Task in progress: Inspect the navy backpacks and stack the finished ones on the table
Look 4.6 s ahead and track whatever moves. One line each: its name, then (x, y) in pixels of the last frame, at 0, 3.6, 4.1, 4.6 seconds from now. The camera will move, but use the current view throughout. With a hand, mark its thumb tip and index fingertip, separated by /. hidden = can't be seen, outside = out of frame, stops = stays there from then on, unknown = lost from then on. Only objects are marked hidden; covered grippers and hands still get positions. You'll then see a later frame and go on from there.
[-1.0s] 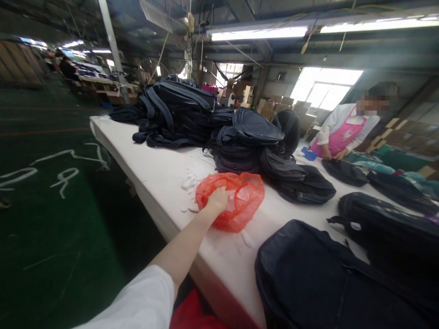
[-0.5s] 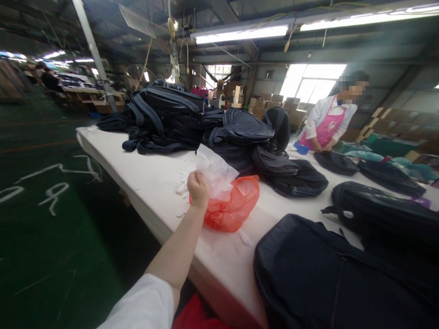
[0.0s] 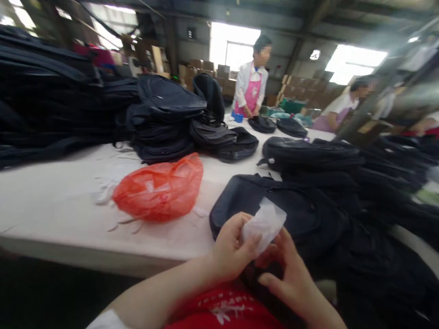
navy backpack: (274, 219) (255, 224) (260, 229) (252, 227)
left hand: (260, 234)/(259, 232) (278, 228)/(282, 223) (282, 226)/(286, 224) (273, 219)/(275, 218)

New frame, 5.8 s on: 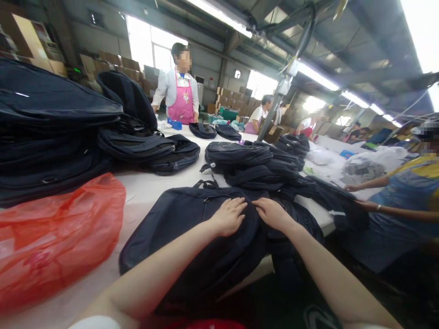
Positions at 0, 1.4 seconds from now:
left hand: (243, 218)/(247, 207) (250, 226)/(250, 212)
right hand: (257, 209)/(250, 206) (207, 312)/(206, 310)

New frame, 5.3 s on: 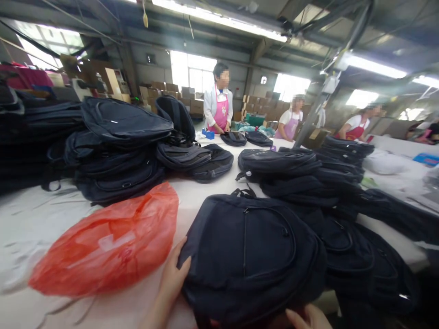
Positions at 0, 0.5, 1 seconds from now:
navy backpack: (250, 256) (243, 238) (246, 213)

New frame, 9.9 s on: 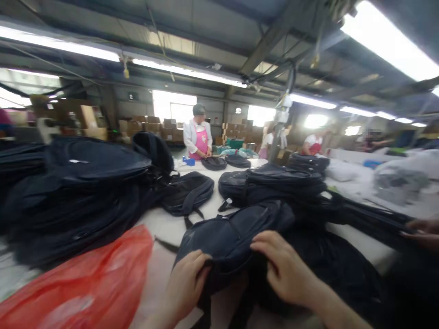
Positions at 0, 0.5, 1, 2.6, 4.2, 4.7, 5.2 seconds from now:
navy backpack: (233, 239) (231, 249) (229, 259) (236, 272) (221, 254) (221, 258) (222, 262)

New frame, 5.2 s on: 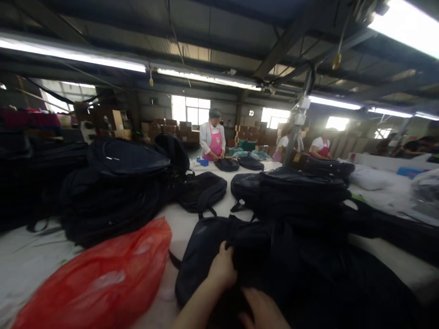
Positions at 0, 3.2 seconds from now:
navy backpack: (237, 260) (244, 271)
left hand: (232, 275)/(236, 248) (153, 292)/(171, 277)

